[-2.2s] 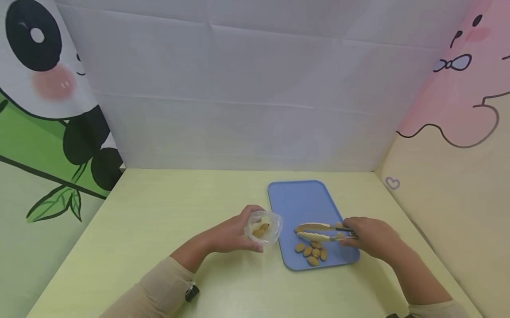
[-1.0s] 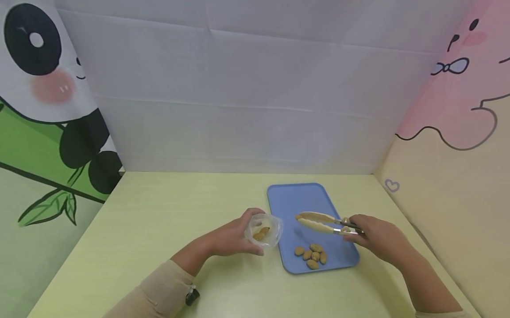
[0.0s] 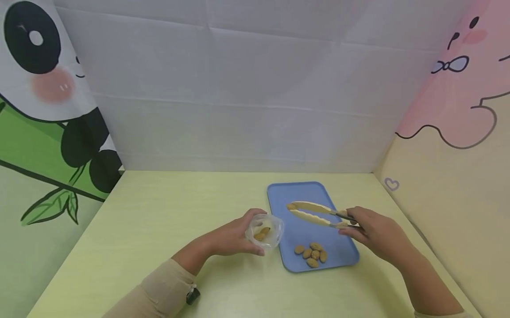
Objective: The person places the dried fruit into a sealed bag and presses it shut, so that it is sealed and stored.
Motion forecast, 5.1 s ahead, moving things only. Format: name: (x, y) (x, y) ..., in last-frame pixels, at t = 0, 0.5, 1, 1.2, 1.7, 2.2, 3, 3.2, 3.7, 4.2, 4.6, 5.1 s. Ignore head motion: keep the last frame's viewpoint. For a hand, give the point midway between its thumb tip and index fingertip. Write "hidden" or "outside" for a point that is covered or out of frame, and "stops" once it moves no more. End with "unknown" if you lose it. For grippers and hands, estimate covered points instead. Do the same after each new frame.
cream-tipped metal tongs: (322, 216) (311, 219) (303, 222) (311, 214) (321, 210) (331, 210) (333, 224) (335, 228) (327, 244) (323, 248) (323, 247) (323, 228)
brown almond: (292, 207) (279, 213) (269, 228) (269, 228) (269, 228) (270, 227) hidden hidden hidden hidden hidden hidden
brown almond: (300, 250) (300, 250) (300, 250) (300, 250) (300, 250) (300, 250) (300, 250) (300, 250) (300, 250) (300, 250) (299, 247) (297, 224)
right hand: (336, 227) (326, 230) (312, 229) (315, 223) (327, 218) (335, 216) (342, 235) (343, 239) (338, 249) (334, 251) (334, 250) (331, 236)

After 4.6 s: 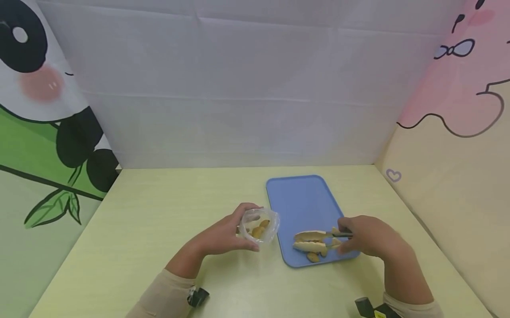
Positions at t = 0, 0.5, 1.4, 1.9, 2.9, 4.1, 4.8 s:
cream-tipped metal tongs: (323, 241) (322, 222) (313, 207) (301, 210) (306, 203) (337, 213) (351, 235)
brown almond: (299, 242) (296, 219) (284, 197) (270, 201) hidden hidden hidden
right hand: (334, 245) (331, 230) (323, 220) (312, 223) (310, 216) (344, 226) (356, 244)

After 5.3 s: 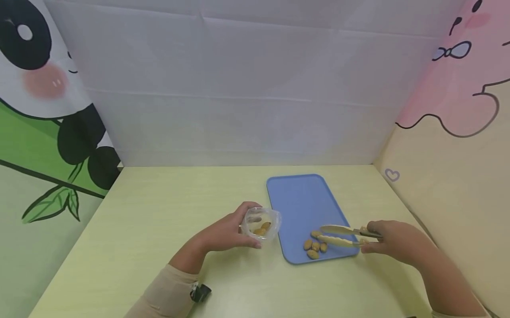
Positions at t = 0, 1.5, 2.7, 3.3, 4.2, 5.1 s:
cream-tipped metal tongs: (351, 236) (341, 220) (319, 214) (310, 210) (339, 203) (349, 232)
brown almond: (316, 235) (309, 209) (280, 205) (267, 225) hidden hidden
right hand: (359, 245) (353, 234) (332, 228) (317, 224) (344, 218) (355, 243)

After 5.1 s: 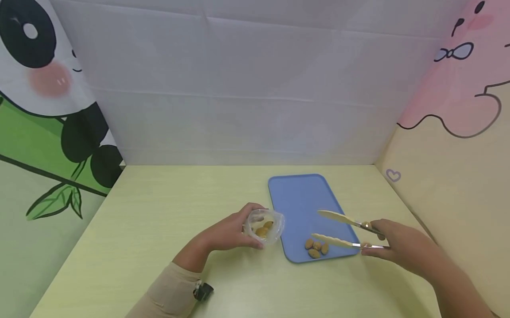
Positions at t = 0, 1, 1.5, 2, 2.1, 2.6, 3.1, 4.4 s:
cream-tipped metal tongs: (351, 232) (355, 248) (355, 247) (352, 237) (351, 236) (344, 223) (332, 218) (322, 207)
brown almond: (325, 249) (325, 246) (325, 245) (322, 229) (321, 228) (313, 214) (298, 207) hidden
right hand: (357, 243) (365, 259) (365, 257) (364, 247) (362, 247) (354, 236) (344, 232) (323, 218)

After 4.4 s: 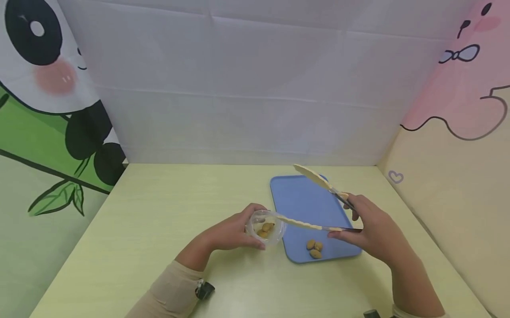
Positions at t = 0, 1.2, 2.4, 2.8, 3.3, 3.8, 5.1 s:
cream-tipped metal tongs: (325, 208) (351, 239) (349, 244) (346, 237) (345, 228) (341, 221) (311, 201)
brown almond: (319, 246) hidden (319, 239) (317, 229) (314, 216) (308, 208) hidden
right hand: (326, 218) (356, 248) (358, 254) (359, 249) (355, 242) (351, 236) (317, 216)

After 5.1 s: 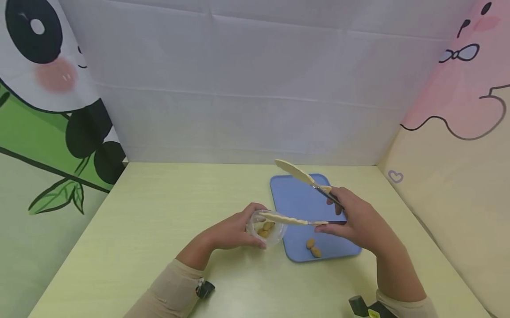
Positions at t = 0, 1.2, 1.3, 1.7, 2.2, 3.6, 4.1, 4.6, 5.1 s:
cream-tipped metal tongs: (308, 201) (328, 203) (331, 203) (339, 216) (338, 233) (334, 233) (333, 218) (327, 208) (302, 215)
brown almond: (310, 244) (310, 244) (310, 244) (310, 244) (310, 244) (311, 229) (308, 211) (298, 198) (269, 206)
right hand: (314, 216) (333, 218) (336, 219) (344, 227) (345, 242) (347, 240) (343, 230) (335, 223) (314, 229)

